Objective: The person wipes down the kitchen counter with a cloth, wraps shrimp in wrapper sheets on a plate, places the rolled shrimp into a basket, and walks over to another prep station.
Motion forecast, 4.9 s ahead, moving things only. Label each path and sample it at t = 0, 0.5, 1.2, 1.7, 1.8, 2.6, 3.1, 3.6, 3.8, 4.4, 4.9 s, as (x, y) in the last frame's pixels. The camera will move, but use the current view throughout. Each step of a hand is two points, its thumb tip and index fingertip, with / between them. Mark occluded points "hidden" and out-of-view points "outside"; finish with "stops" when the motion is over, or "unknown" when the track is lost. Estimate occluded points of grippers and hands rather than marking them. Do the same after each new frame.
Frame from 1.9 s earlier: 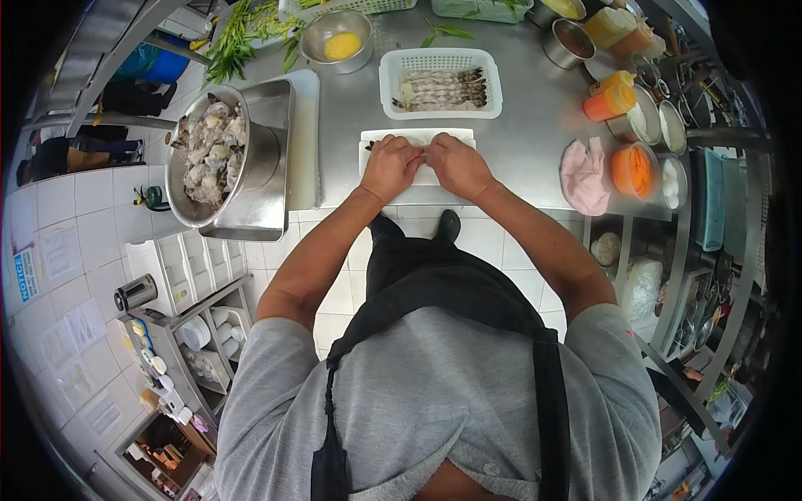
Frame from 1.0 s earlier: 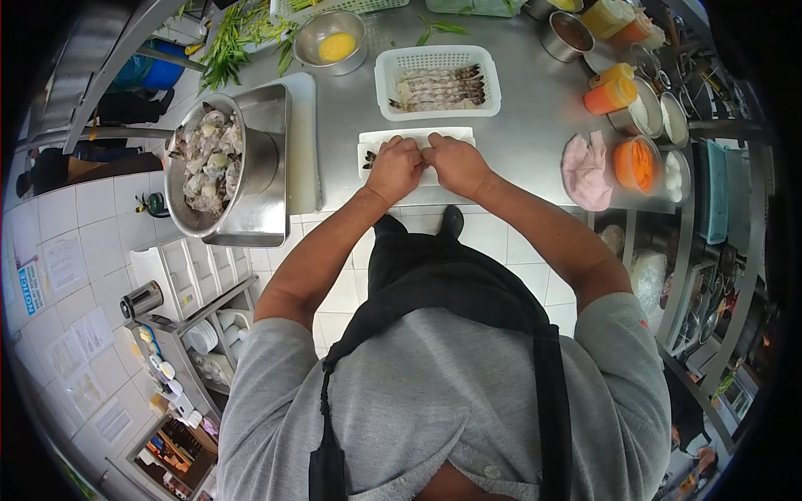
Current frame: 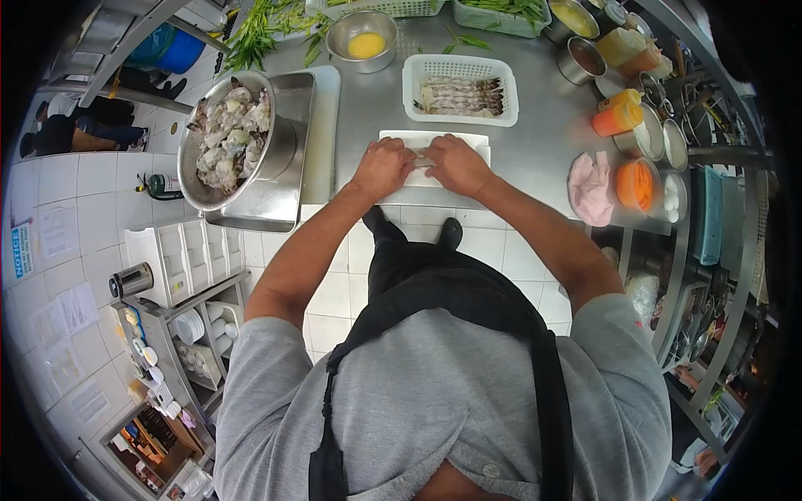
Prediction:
raw peeled tail-on shrimp: (420, 159) (430, 163) (411, 160) (400, 159) (397, 159) (401, 159) (424, 160) (432, 161) stops
left hand: (410, 168)/(411, 163) (427, 169)/(428, 162) (407, 163)/(408, 158) (393, 165)/(397, 156) (392, 167)/(396, 158) (396, 163)/(397, 162) (416, 168)/(416, 155) (423, 164)/(424, 155) (436, 167)/(438, 158) (448, 167)/(450, 159) (442, 168)/(445, 161)
right hand: (430, 169)/(430, 166) (441, 168)/(442, 163) (418, 168)/(417, 162) (405, 167)/(405, 158) (403, 168)/(404, 159) (406, 162)/(408, 162) (436, 176)/(432, 157) (447, 166)/(445, 153) (452, 170)/(448, 159) (458, 165)/(455, 160) (459, 166)/(460, 162)

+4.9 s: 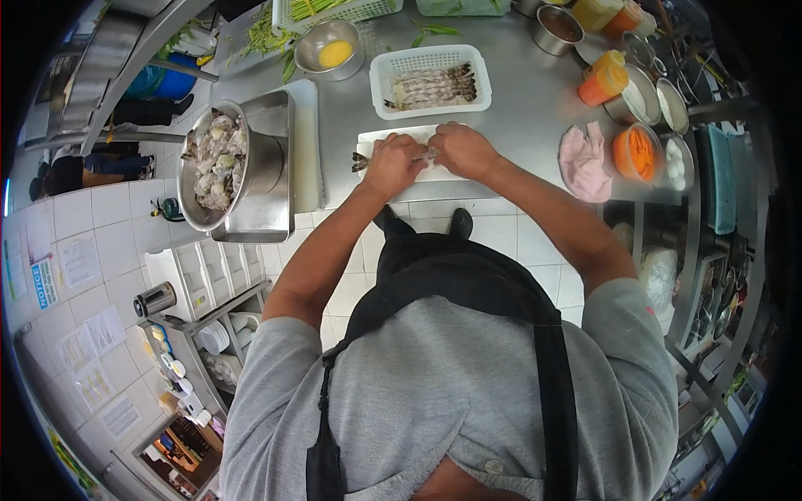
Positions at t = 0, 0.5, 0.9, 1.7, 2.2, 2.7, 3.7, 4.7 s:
raw peeled tail-on shrimp: (414, 154) (390, 160) (388, 160) (396, 161) (413, 95) (421, 87) hidden hidden
left hand: (420, 162)/(421, 155) (374, 167)/(376, 158) (373, 168)/(377, 159) (373, 168)/(376, 158) (383, 103)/(388, 98) (391, 106)/(400, 103) (201, 164)/(198, 151) (204, 167)/(201, 158)
right hand: (437, 158)/(438, 153) (414, 167)/(412, 154) (415, 159)/(415, 155) (429, 165)/(428, 152) (452, 97)/(448, 89) (462, 89)/(457, 91) (422, 94)/(417, 96) (425, 137)/(416, 127)

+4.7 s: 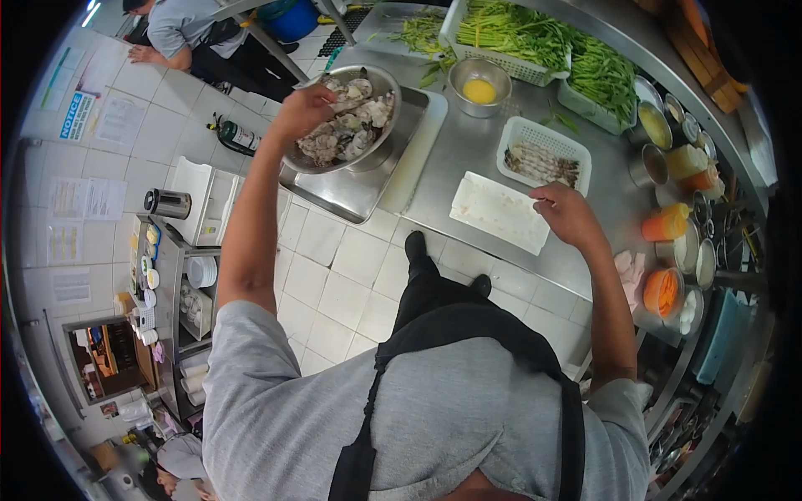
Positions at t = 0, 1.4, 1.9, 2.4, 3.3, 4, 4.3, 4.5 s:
raw peeled tail-on shrimp: (341, 105) (516, 214) (508, 215) (518, 218) (493, 212) (481, 207) stops
left hand: (329, 113)/(329, 103) (506, 220)/(510, 209) (512, 220)/(514, 217) (512, 224)/(516, 217) (490, 212)/(491, 210) (478, 208)/(479, 206) (472, 206)/(474, 205) (471, 205)/(474, 204)
right hand: (540, 207)/(535, 195) (524, 225)/(524, 214) (522, 224)/(521, 224) (524, 226)/(528, 219) (497, 219)/(501, 220) (485, 212)/(488, 211) stops

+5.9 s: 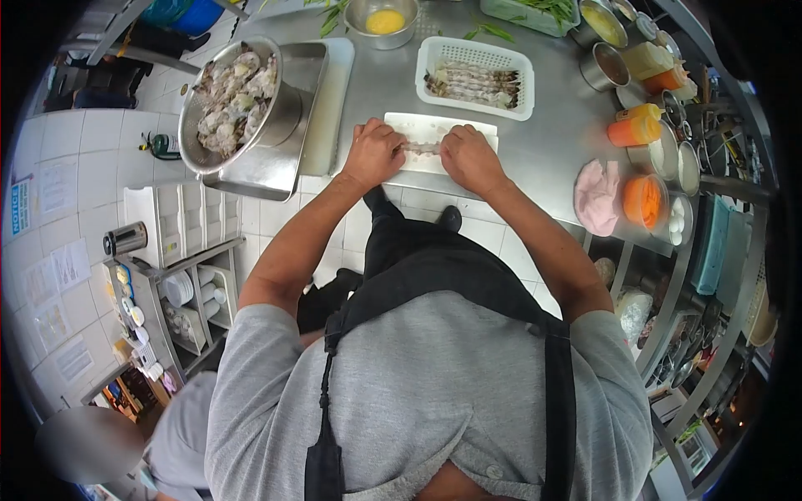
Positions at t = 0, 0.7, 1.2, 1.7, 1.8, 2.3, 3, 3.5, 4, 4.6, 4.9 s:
raw peeled tail-on shrimp: (420, 148) (467, 72) (467, 75) hidden hidden hidden hidden hidden hidden hidden hidden
raw peeled tail-on shrimp: hidden hidden hidden hidden hidden hidden (210, 58) (431, 132) (441, 143) (429, 143) (433, 137)
left hand: (398, 153)/(402, 142) (439, 78)/(445, 76) (434, 81)/(439, 83) (363, 68)/(366, 51) (252, 54)/(251, 40) (240, 82)/(233, 75) (216, 62)/(224, 57) (434, 144)/(430, 137) (447, 158)/(439, 152) (444, 164)/(443, 158) (444, 156)/(444, 150)
right hand: (446, 153)/(448, 150) (504, 83)/(496, 80) (504, 88)/(496, 85) (487, 85)/(478, 83) (490, 74)/(482, 70) (459, 89)/(451, 82) (475, 119)/(463, 95) (444, 145)/(436, 127) (452, 155)/(451, 145) (443, 154)/(449, 154) (453, 147)/(455, 146)

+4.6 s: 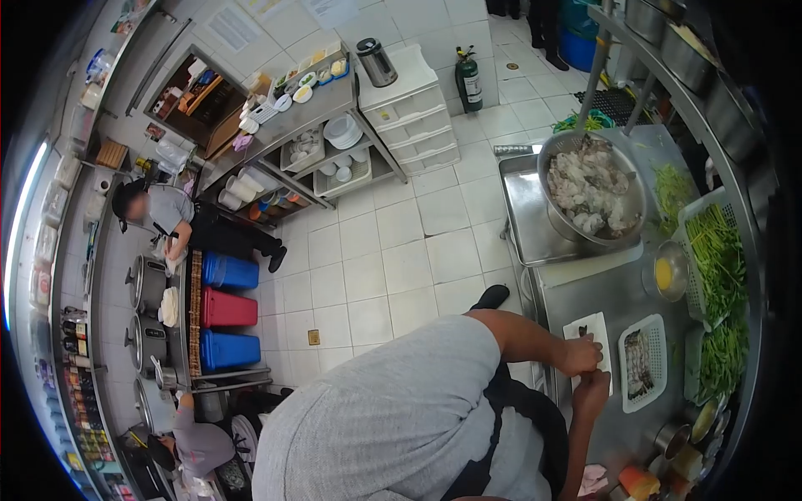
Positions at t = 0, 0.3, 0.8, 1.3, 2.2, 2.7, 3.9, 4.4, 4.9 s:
left hand: (577, 374)/(581, 370) (582, 370)/(587, 367) (589, 366)/(595, 365) (585, 358)/(587, 360) (586, 355)/(588, 354) stops
right hand: (588, 373)/(589, 376) (592, 375)/(592, 374) (590, 377)/(595, 374) (590, 374)/(589, 373) (587, 362)/(590, 361) stops

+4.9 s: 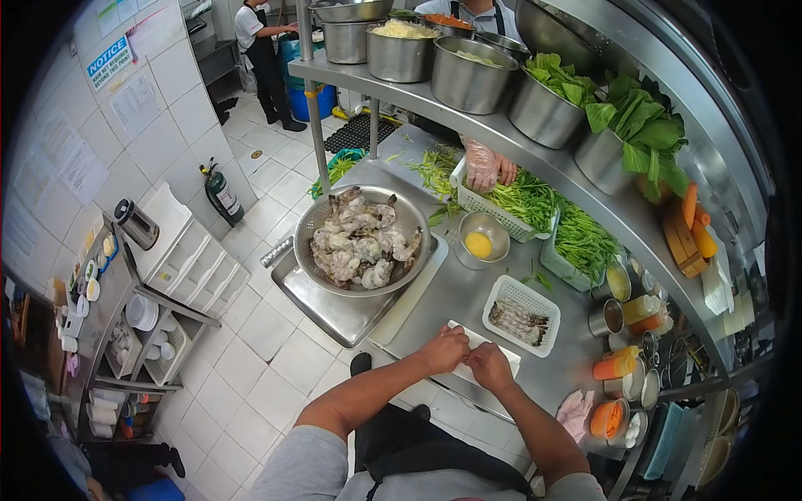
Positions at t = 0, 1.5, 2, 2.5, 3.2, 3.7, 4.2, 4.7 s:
raw peeled tail-on shrimp: (466, 357) (483, 364) (471, 361) (471, 360) (468, 357) (475, 362) (524, 315) (520, 313)
left hand: (463, 359)/(462, 357) (468, 365)/(469, 354) (451, 361)/(453, 349) (448, 353)/(452, 348) (454, 353)/(457, 348) (457, 354)/(459, 351) (506, 305)/(507, 303) (499, 308)/(499, 306)
right hand: (469, 361)/(470, 360) (490, 379)/(494, 366) (488, 379)/(487, 374) (493, 373)/(493, 369) (482, 364)/(482, 367) (492, 378)/(492, 369) (546, 320)/(541, 314) (537, 326)/(532, 323)

